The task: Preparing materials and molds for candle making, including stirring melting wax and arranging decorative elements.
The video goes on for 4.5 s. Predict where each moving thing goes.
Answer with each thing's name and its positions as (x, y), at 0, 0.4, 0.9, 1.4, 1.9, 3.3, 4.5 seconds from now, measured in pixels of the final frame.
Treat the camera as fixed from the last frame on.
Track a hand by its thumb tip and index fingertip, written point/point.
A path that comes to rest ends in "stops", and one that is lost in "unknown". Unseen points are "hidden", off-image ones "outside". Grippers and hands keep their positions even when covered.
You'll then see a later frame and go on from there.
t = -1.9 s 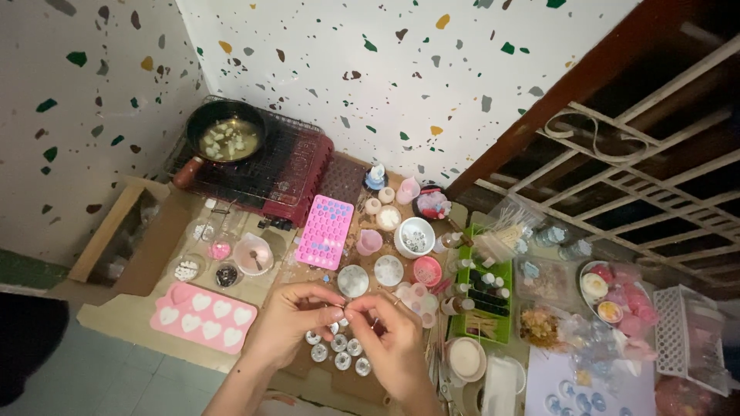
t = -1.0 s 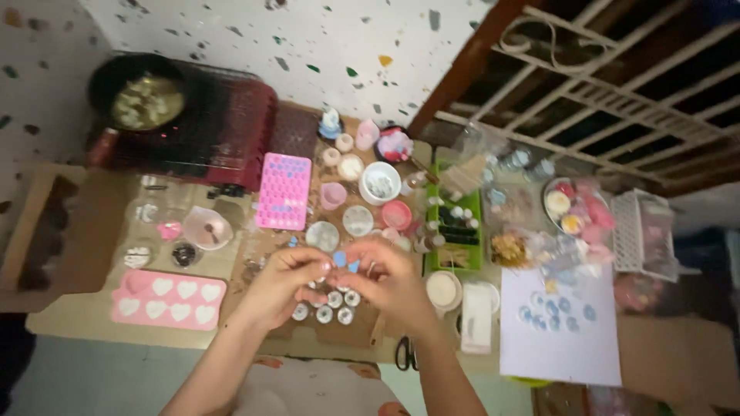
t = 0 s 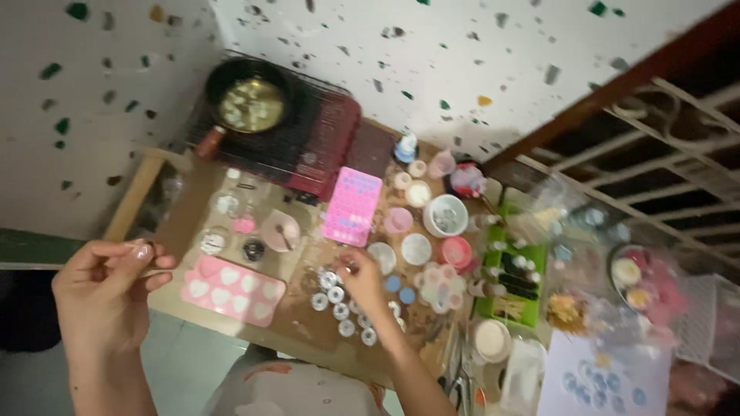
small metal spoon: (284, 236) (278, 228) (266, 114) (226, 101) (265, 85) hidden (285, 231)
short candle wick with metal tab: (150, 261) (82, 214) (101, 167) (92, 183) (82, 180) (98, 167) (113, 189)
left hand: (140, 248)/(130, 248) (71, 215)/(66, 212) (96, 173)/(87, 167) (84, 191)/(80, 184) (74, 189)/(65, 184) (92, 173)/(81, 170) (103, 195)/(100, 192)
right hand: (338, 265)/(341, 259) (290, 245)/(287, 236) (289, 126)/(289, 124) (232, 115)/(232, 108) (279, 99)/(280, 94) (316, 190)/(315, 188) (307, 206)/(306, 209)

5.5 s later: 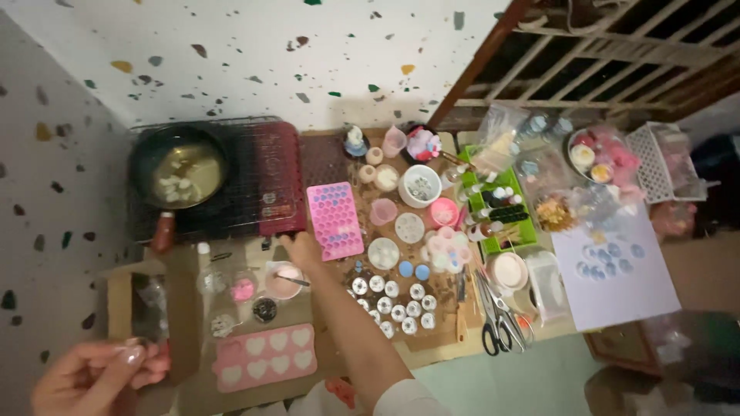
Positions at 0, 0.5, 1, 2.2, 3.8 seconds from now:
large silver scissors: (502, 312) (502, 312) (502, 312) (502, 312) (501, 376)
short candle wick with metal tab: (138, 343) (140, 345) (139, 349) (492, 280) (496, 324)
left hand: (130, 359)/(133, 355) (135, 358)/(135, 356) (137, 362)/(134, 360) (486, 289)/(486, 270) (511, 362)/(503, 311)
right hand: (283, 237)/(293, 245) (287, 237)/(289, 242) (203, 269)/(202, 267) (497, 323)/(500, 307) (500, 402)/(494, 399)

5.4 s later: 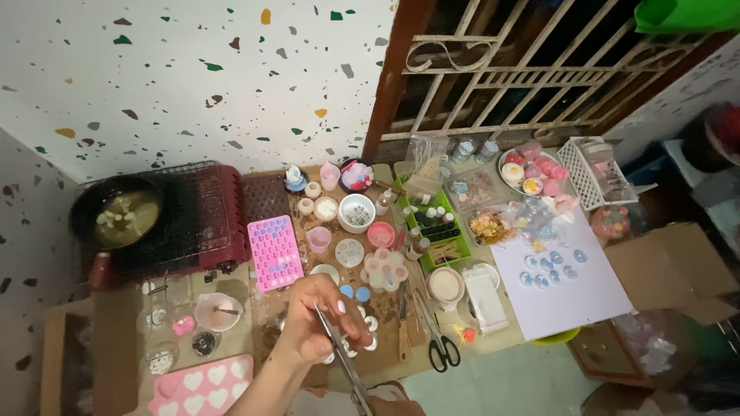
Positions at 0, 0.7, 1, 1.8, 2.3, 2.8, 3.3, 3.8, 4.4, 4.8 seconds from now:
large silver scissors: hidden hidden (346, 381) (395, 378) (399, 387) (471, 404) (446, 338) (442, 324) (433, 321) (435, 316)
short candle wick with metal tab: (318, 307) (323, 313) (322, 319) (350, 351) (370, 349) (385, 280) hidden hidden hidden hidden
left hand: (329, 348)/(335, 310) (340, 351)/(341, 313) (340, 357)/(343, 320) (372, 385)/(377, 355) (367, 388)/(389, 327) (382, 293)/(385, 260) (391, 307)/(388, 304) (398, 313)/(392, 303) (287, 296)/(281, 292) (254, 278)/(250, 274)

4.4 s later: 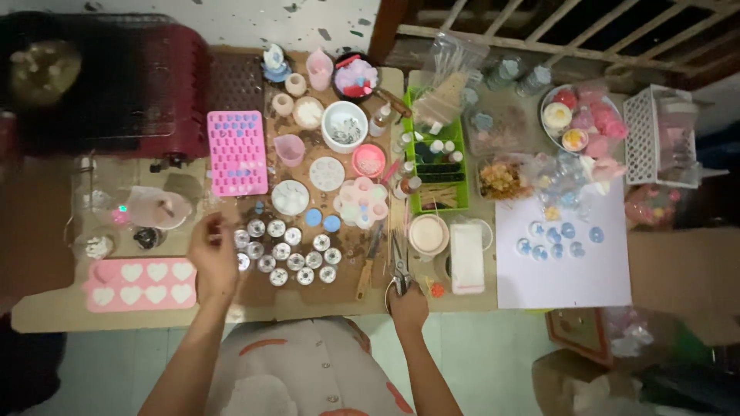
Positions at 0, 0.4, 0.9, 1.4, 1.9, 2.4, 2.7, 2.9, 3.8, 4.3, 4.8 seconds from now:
white ribbed bowl of wicks: (343, 126) (343, 126) (347, 121) (346, 117) (308, 224) (319, 237) (307, 239) (311, 236) (334, 114) (346, 119) (347, 120)
short white candle wick: hidden hidden hidden hidden hidden hidden (306, 241) (320, 235) (475, 280) (449, 259) (415, 236)
left hand: (227, 225)/(221, 217) (182, 198)/(181, 190) (231, 183)/(247, 206) (282, 186)/(285, 171) (286, 270)/(297, 207) (290, 292)/(297, 232) (280, 282)/(291, 222) (285, 277)/(294, 225) (328, 122)/(330, 128) (335, 128)/(326, 135) (401, 239)/(409, 221)
right hand: (393, 286)/(407, 289) (402, 283)/(409, 288) (350, 156)/(348, 140) (349, 159)/(346, 146) (322, 283)/(304, 259) (289, 266)/(287, 255) (304, 256)/(304, 254) (318, 256)/(321, 246) (483, 276)/(486, 273) (443, 267)/(469, 251) (413, 240)/(429, 233)

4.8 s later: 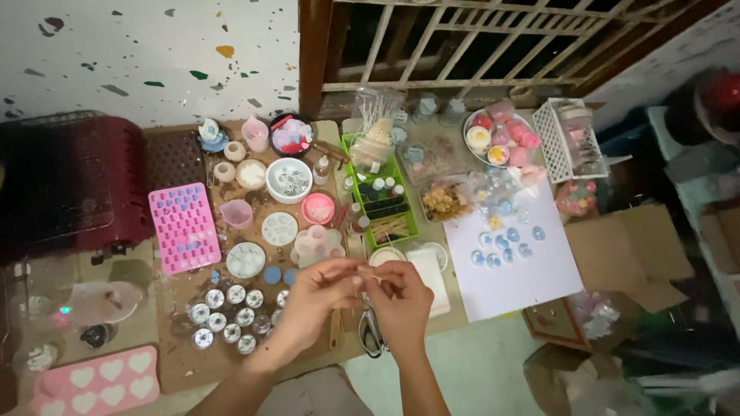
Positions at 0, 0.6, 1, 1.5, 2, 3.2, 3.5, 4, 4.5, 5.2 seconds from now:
large silver scissors: (370, 326) (370, 326) (370, 326) (373, 302) (407, 395) (367, 383) (369, 379) (365, 394) (362, 399) (367, 395)
short white candle wick: (368, 277) (362, 291) (354, 277) (342, 273) (338, 285) (322, 293) (319, 292) (305, 325) stops
left hand: (355, 283)/(360, 265) (352, 292)/(356, 287) (349, 279)/(350, 278) (336, 283)/(339, 282) (324, 292)/(332, 289) (321, 310)/(325, 310) (321, 312)/(322, 312) (304, 343)/(318, 333) (295, 350)/(321, 335) (311, 359)/(338, 342)
right hand: (367, 281)/(379, 272) (370, 284)/(365, 285) (375, 310)/(380, 309) (370, 324)/(386, 307) (393, 399)/(393, 379) (358, 391)/(378, 396) (358, 395)/(382, 400) outside outside outside

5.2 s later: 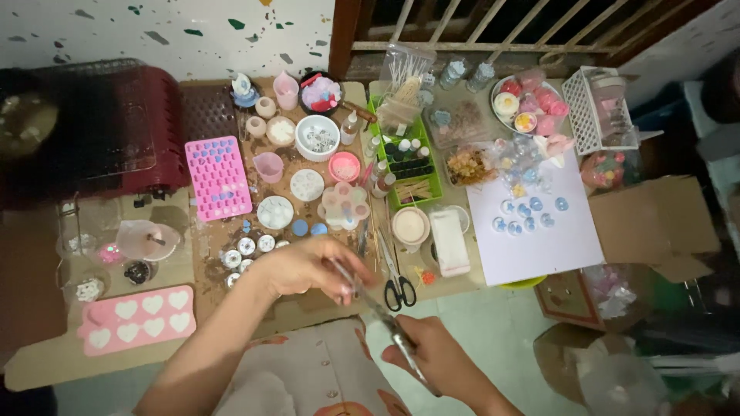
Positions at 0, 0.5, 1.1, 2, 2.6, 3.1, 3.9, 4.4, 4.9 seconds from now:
large silver scissors: (393, 329) (399, 294) (396, 273) (360, 295) (360, 295) (360, 295) (360, 295) (360, 295) hidden
short white candle wick: (339, 266) hidden hidden (294, 229) (259, 204) (256, 205) (248, 221) (243, 232) (234, 296)
small metal wick tab: hidden hidden hidden hidden hidden hidden hidden (158, 290) (238, 295)
left hand: (343, 291)/(368, 280) (313, 230)/(314, 212) (329, 256)/(336, 245) (286, 253)/(293, 224) (139, 292)/(136, 288) (144, 270)/(137, 267) (147, 268)/(151, 262) (152, 291)/(153, 286) (227, 306)/(231, 287)
right hand: (385, 358)/(403, 356) (397, 312)/(412, 321) (393, 295)/(408, 290) (293, 238)/(294, 233) (257, 204)/(259, 201) (259, 210)/(262, 206) (255, 212)/(259, 205) (248, 237)/(246, 231) (229, 320)/(231, 311)

